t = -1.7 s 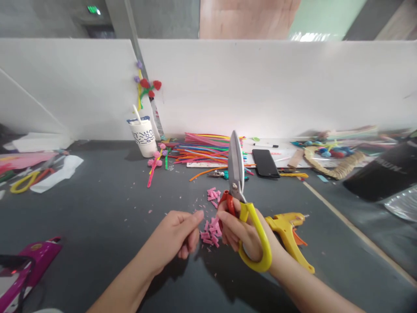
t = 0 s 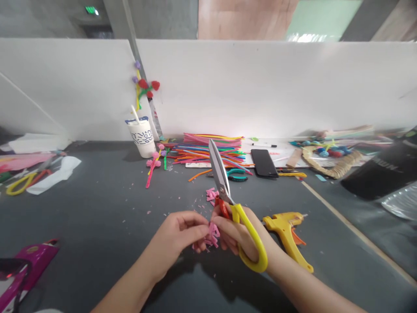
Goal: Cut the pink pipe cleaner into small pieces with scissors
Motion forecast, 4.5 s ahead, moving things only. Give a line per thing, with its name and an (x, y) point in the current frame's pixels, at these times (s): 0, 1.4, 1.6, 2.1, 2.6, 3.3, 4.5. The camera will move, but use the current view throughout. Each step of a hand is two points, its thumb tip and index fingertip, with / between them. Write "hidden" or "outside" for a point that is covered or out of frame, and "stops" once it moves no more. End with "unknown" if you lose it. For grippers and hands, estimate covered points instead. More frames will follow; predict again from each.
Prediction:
scissors with yellow and red handles: (229, 201) (204, 218) (202, 221) stops
short pink pipe cleaner piece: (210, 225) (164, 195) (161, 191) stops
left hand: (212, 229)/(216, 236) (168, 198)/(166, 203) (167, 199)/(166, 203) (165, 198)/(166, 200) (164, 196)/(165, 200) (165, 197)/(165, 202) (162, 197)/(164, 199)
right hand: (214, 218)/(217, 226) (204, 235)/(210, 228) (204, 237)/(208, 229) (203, 236)/(209, 228) (202, 235)/(211, 233) (201, 237)/(209, 227) (200, 236)/(212, 231)

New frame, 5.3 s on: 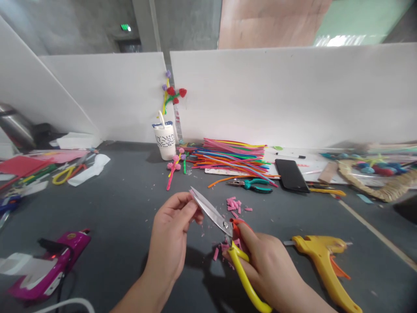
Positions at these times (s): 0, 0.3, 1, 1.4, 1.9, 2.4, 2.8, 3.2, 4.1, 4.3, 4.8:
scissors with yellow and red handles: (229, 230) (229, 231) (229, 231) (235, 227) (251, 226) (253, 190) (260, 199) (261, 199) (258, 202) stops
short pink pipe cleaner piece: (193, 195) (193, 195) (192, 195) (197, 198) (238, 241) hidden hidden hidden hidden hidden hidden
left hand: (197, 200)/(199, 200) (196, 201)/(200, 201) (196, 201)/(199, 199) (199, 203)/(200, 206) (240, 247)/(237, 250) (207, 219)/(214, 215) (210, 220)/(223, 220) (226, 228)/(247, 225) (212, 219)/(226, 215) (225, 229)/(243, 226) (207, 214)/(210, 215)
right hand: (226, 249)/(234, 243) (225, 250)/(236, 249) (224, 250)/(238, 251) (228, 242)/(242, 250) (240, 241)/(246, 243) (250, 202)/(248, 205) (256, 212)/(256, 214) (256, 210)/(254, 211) (253, 213)/(253, 216) stops

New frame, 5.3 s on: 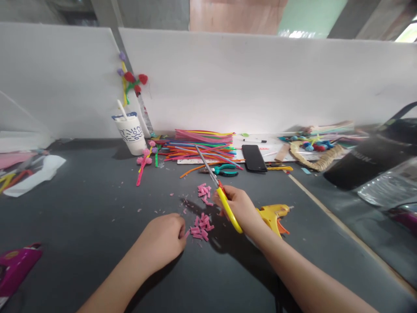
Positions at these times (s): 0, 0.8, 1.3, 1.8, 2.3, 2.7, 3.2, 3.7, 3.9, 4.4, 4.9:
scissors with yellow and red handles: (218, 187) (210, 205) (201, 208) (200, 213) (199, 213) (199, 213) (199, 213) (200, 212) (204, 211) (213, 199) (210, 209)
short pink pipe cleaner piece: (188, 233) (201, 223) (172, 192) (162, 188) (160, 188) (160, 188) (160, 188) (159, 187) (162, 189) (204, 225) (201, 218)
left hand: (180, 237)/(181, 242) (203, 224)/(204, 224) (174, 195)/(174, 197) (162, 193)/(164, 191) (161, 192)/(163, 190) (161, 193)/(162, 190) (160, 192)/(162, 189) (160, 192)/(161, 189) (162, 192)/(165, 193) (207, 229)/(210, 233) (202, 223)/(201, 223)
right hand: (214, 199)/(217, 201) (203, 220)/(207, 221) (198, 227)/(207, 222) (197, 228)/(208, 221) (199, 228)/(209, 224) (194, 230)/(209, 223) (195, 229)/(210, 224) (199, 227)/(210, 223) (197, 223)/(211, 228) (204, 217)/(208, 221) (203, 221)/(212, 226)

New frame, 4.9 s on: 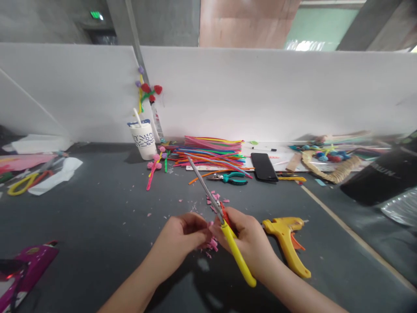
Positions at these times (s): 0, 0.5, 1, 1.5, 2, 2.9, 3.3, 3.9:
scissors with yellow and red handles: (221, 218) (210, 217) (206, 221) (207, 221) (207, 221) (223, 206) (222, 213) (206, 216)
short pink pipe cleaner piece: (210, 226) (171, 193) (168, 193) (168, 193) (168, 192) (212, 232) (211, 231) (171, 190)
left hand: (213, 232)/(212, 232) (176, 199)/(177, 199) (173, 202)/(177, 201) (173, 200)/(176, 199) (173, 199)/(175, 199) (217, 236)/(218, 244) (216, 237)/(217, 240) (174, 197)/(176, 196)
right hand: (214, 230)/(223, 235) (207, 235)/(214, 227) (203, 237)/(214, 228) (204, 238)/(216, 233) (207, 236)/(218, 234) (212, 226)/(215, 229) (213, 227)/(217, 233) (206, 236)/(213, 234)

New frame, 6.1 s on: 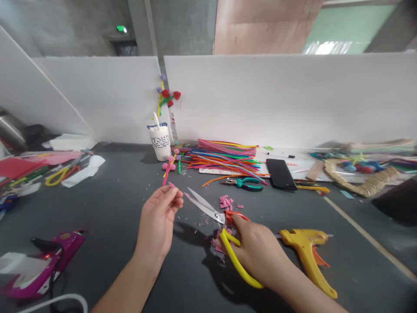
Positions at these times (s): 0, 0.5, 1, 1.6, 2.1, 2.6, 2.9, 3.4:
scissors with yellow and red handles: (220, 218) (224, 213) (229, 209) (246, 212) (245, 217) (223, 222) (221, 224) (220, 223)
short pink pipe cleaner piece: (172, 186) (190, 195) (183, 190) (230, 232) (215, 212) (188, 192) stops
left hand: (178, 189)/(178, 189) (190, 195)/(190, 197) (188, 193)/(188, 196) (233, 233)/(231, 237) (217, 216)/(215, 223) (191, 199)/(190, 200) stops
right hand: (220, 235)/(231, 232) (229, 227)/(238, 219) (233, 222)/(241, 220) (231, 228)/(236, 234) (229, 228)/(237, 232) (222, 239)/(225, 228) (218, 240)/(226, 228) (220, 240)/(226, 232)

